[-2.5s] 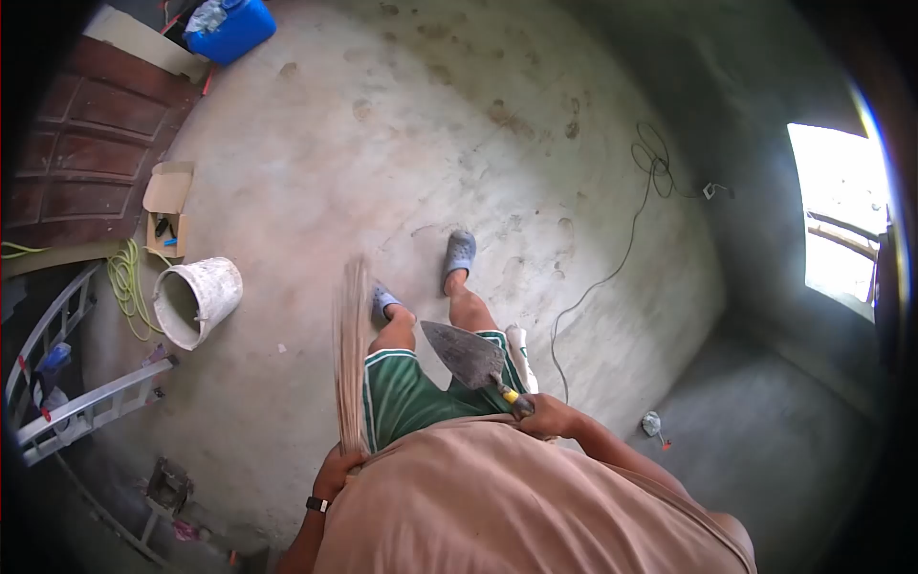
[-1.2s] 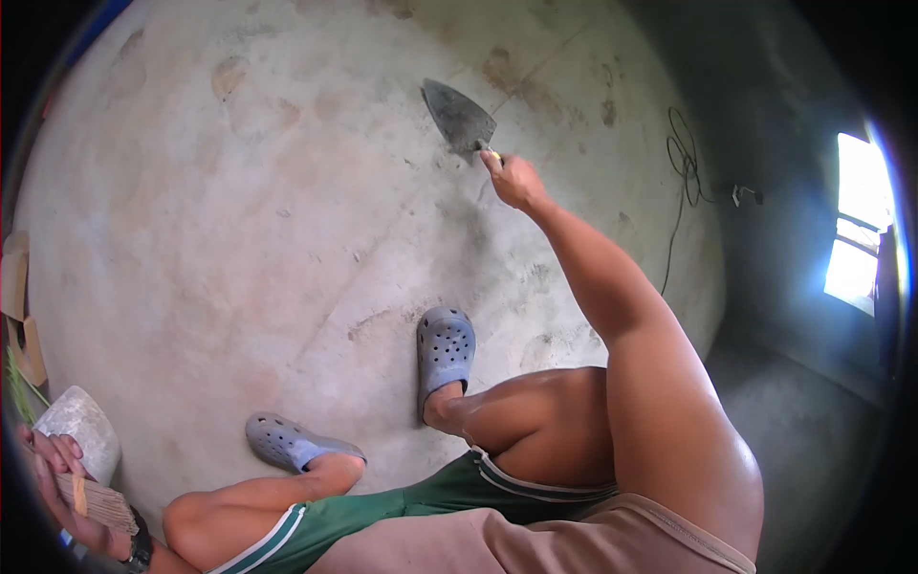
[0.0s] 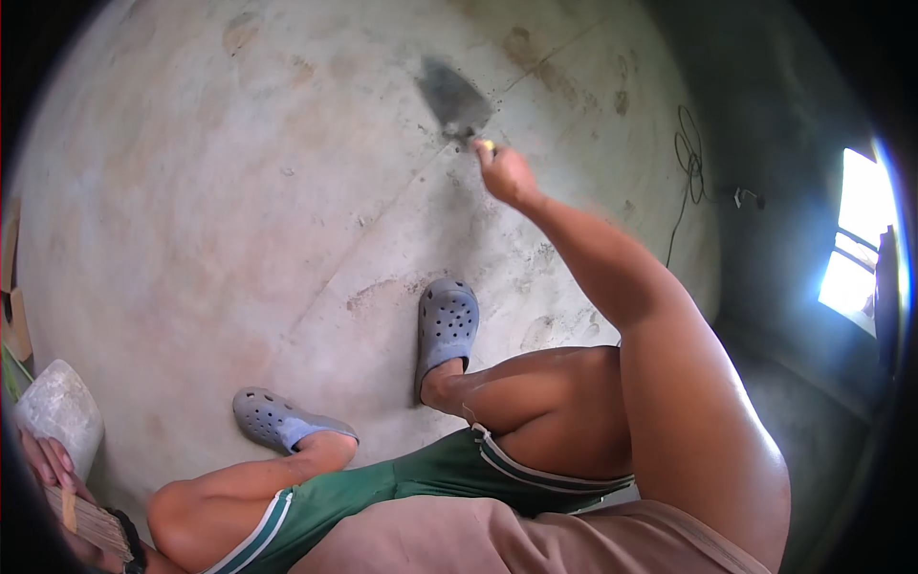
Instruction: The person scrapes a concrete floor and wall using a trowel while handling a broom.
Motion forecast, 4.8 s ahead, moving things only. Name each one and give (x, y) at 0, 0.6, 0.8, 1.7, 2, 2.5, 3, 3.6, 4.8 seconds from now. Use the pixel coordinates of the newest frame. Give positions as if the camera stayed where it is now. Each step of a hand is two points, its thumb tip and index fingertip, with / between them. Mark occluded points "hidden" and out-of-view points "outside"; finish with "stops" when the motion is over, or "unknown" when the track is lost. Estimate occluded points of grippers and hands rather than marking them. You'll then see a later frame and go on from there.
pointed metal trowel with yellow-black handle: (460, 108) (467, 102) (462, 107) (455, 109) (497, 98) (496, 87) (482, 74) (478, 79) (471, 65)
stick broom: (75, 512) (82, 525) (86, 534) (91, 539) (90, 534) (93, 537) (89, 529) (86, 532) (84, 522)
right hand: (477, 141)/(491, 157) (483, 139)/(497, 153) (485, 141)/(499, 155) (477, 147)/(493, 160) (508, 118)/(523, 152) (509, 109)/(525, 141) (497, 90)/(519, 120) (493, 103)/(516, 116) (489, 86)/(509, 104)

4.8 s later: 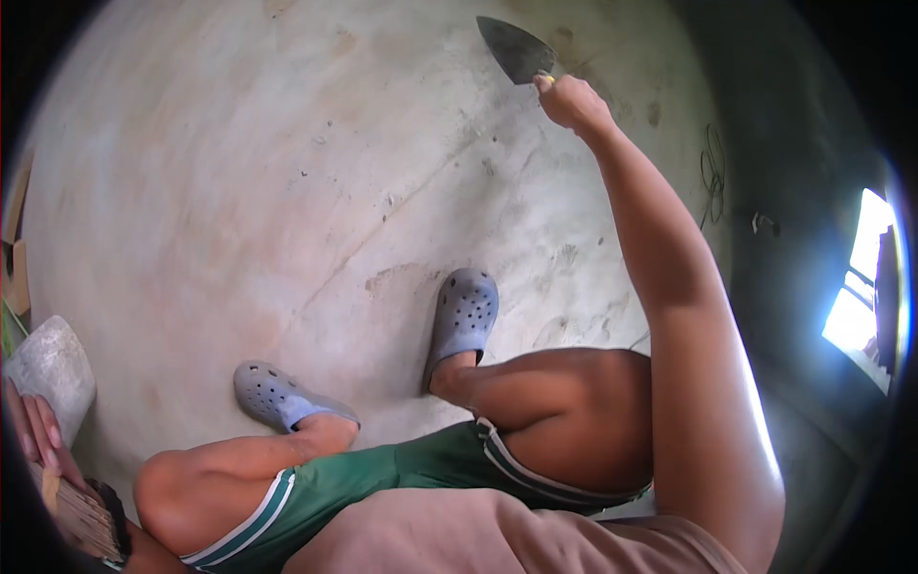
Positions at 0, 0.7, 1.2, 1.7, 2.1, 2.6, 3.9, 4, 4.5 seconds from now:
pointed metal trowel with yellow-black handle: (522, 56) (486, 67) (483, 49) (478, 32) (455, 55) (546, 51) (520, 16) (506, 22) (458, 80)
stick broom: (69, 505) (70, 507) (66, 501) (64, 500) hidden (134, 252) stops
right hand: (539, 79)/(555, 101) (510, 93)/(532, 107) (496, 74)/(517, 90) (486, 65)/(503, 79) (488, 67)/(509, 87) (557, 83)/(566, 97) (520, 37)/(516, 64) (506, 39)/(502, 67) (489, 98)/(503, 127)

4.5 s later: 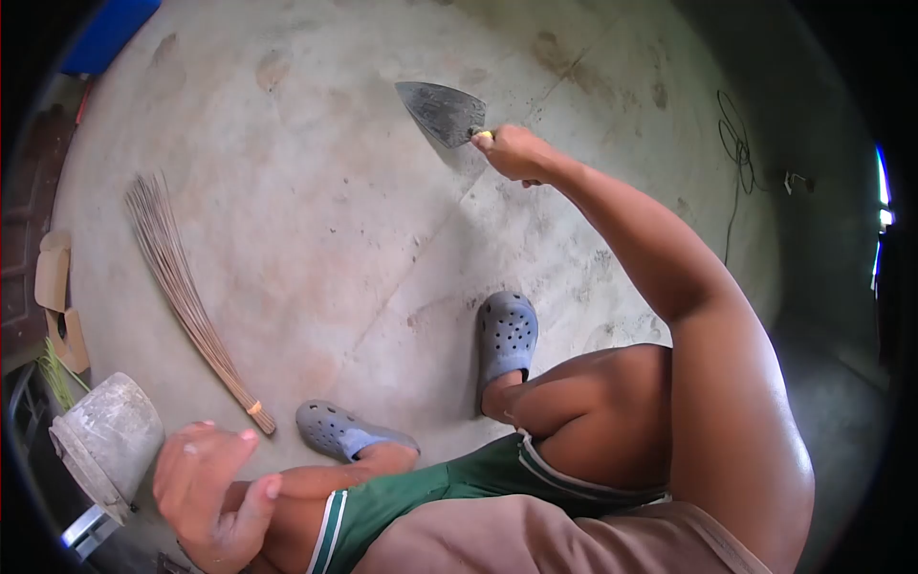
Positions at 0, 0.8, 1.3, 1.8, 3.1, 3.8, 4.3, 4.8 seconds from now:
pointed metal trowel with yellow-black handle: (449, 116) (480, 106) (480, 95) (411, 163) (431, 148) (428, 177) (417, 136) (392, 158)
left hand: (282, 486)/(243, 440) (243, 519)/(193, 450) (240, 504)/(196, 436) (241, 500)/(195, 431) (242, 522)/(193, 452) (231, 500)/(181, 433) (244, 514)/(193, 441) (228, 515)/(177, 441)
right hand: (480, 127)/(502, 151) (509, 120)/(528, 135) (499, 128)/(518, 148) (446, 193)/(470, 192) (468, 175)/(492, 172) (470, 197)/(494, 193) (445, 172)/(468, 176) (426, 181)/(451, 182)

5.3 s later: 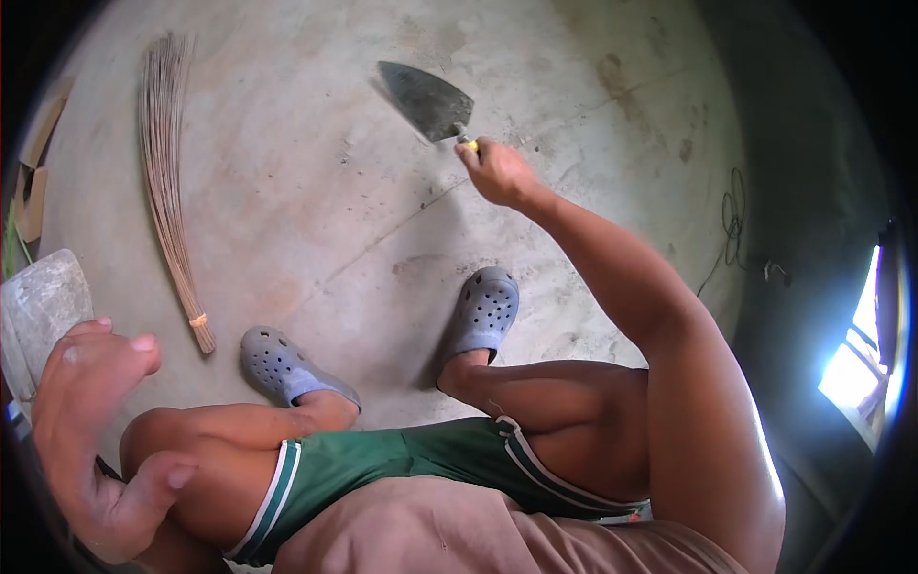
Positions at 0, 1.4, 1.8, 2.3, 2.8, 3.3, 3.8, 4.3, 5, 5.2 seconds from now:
pointed metal trowel with yellow-black handle: (436, 109) (389, 131) (377, 142) (433, 157) (419, 162) (419, 160) (399, 149) (350, 200) (362, 205) (364, 193)
left hand: (194, 482)/(129, 351) (193, 494)/(127, 356) (198, 498)/(132, 359) (189, 493)/(131, 348) (178, 487)/(115, 349) (184, 493)/(122, 348) (188, 491)/(124, 347) (179, 472)/(114, 335) (171, 484)/(101, 337) (186, 506)/(124, 355)
right hand: (461, 145)/(479, 156) (422, 161)/(442, 170) (413, 186)/(437, 186) (470, 198)/(490, 204) (464, 194)/(488, 198) (466, 187)/(487, 190) (434, 185)/(455, 193) (395, 221)/(419, 218) (413, 226)/(436, 221) (409, 220)/(434, 219)

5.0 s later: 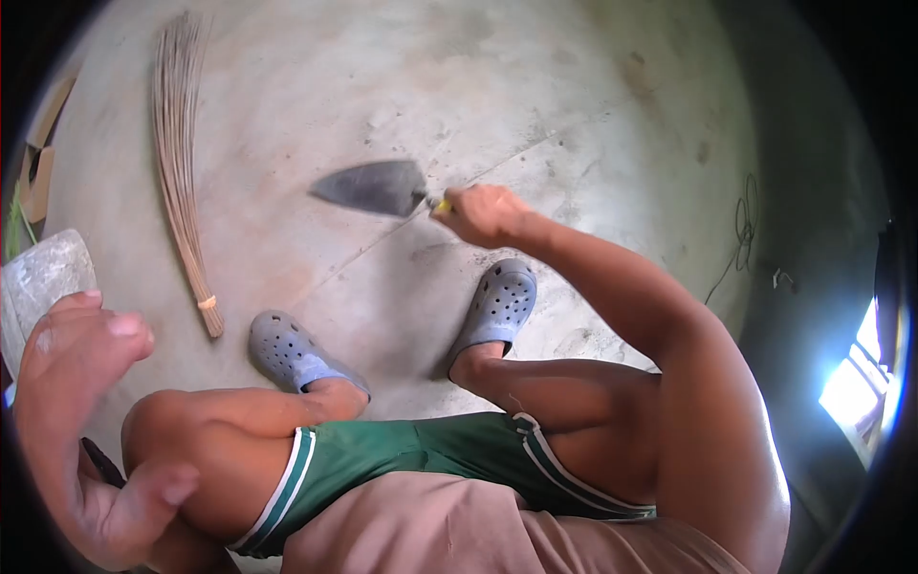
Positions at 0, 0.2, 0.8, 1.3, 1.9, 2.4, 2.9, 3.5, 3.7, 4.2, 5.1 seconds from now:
pointed metal trowel with yellow-black handle: (384, 189) (387, 177) (384, 184) (391, 168) (453, 85) (591, 105) (561, 115) (560, 155) (590, 147) (634, 162) (615, 174)
left hand: (184, 485)/(106, 319) (202, 509)/(132, 340) (200, 508)/(125, 337) (168, 475)/(95, 325) (212, 489)/(140, 357) (151, 385)/(150, 281) (167, 402)/(131, 276) (145, 374)/(130, 279) (153, 400)/(113, 275) (134, 358)/(120, 265) (134, 337)/(127, 253)
right hand: (437, 213)/(460, 209) (433, 206)/(457, 208) (432, 212)/(454, 212) (441, 180)/(468, 173) (501, 120)/(510, 111) (606, 136)/(606, 153) (573, 152)/(580, 163) (579, 192)/(587, 205) (596, 184)/(600, 199) (640, 191)/(641, 207) (612, 209)/(614, 225)

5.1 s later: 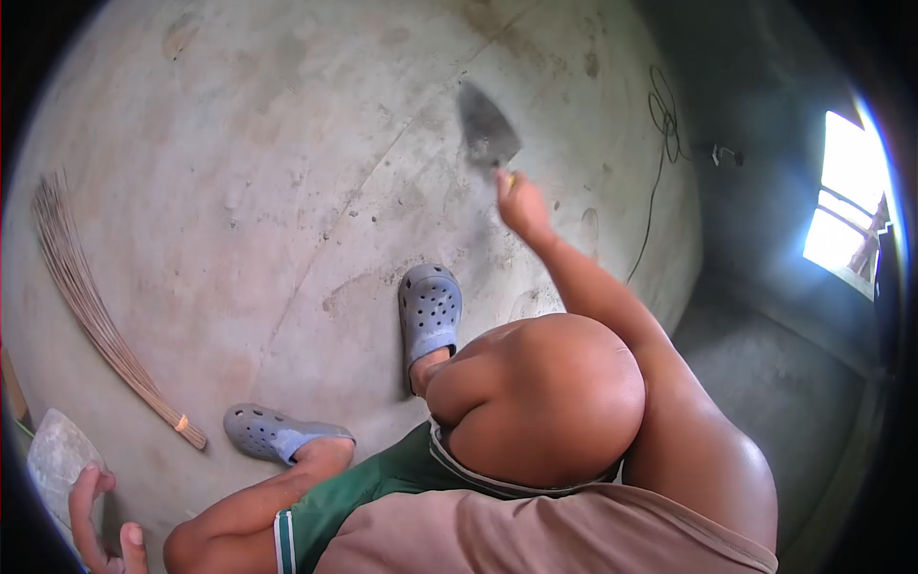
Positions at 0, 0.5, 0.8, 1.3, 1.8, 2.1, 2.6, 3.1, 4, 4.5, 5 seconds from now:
pointed metal trowel with yellow-black handle: (491, 133) (449, 155) (509, 107) (502, 134) (488, 160) (447, 182) (529, 124) (493, 155) (463, 174) (488, 140) (481, 161)
left hand: (129, 519)/(93, 465) (141, 529)/(93, 458) (138, 521)/(102, 460) (136, 513)/(94, 444) (151, 544)/(101, 474) (147, 552)/(90, 480) (145, 542)/(93, 472) (146, 521)/(107, 455) (142, 529)/(106, 469) (145, 538)/(93, 469) (144, 528)/(110, 472)
right hand: (499, 172)/(511, 184) (469, 196)/(486, 206) (511, 136)/(515, 153) (512, 164)/(526, 174) (517, 191)/(536, 200) (483, 216)/(505, 215) (548, 143)/(552, 167) (511, 186)/(519, 202) (496, 192)/(512, 205) (512, 162)/(519, 182) (505, 192)/(517, 206)

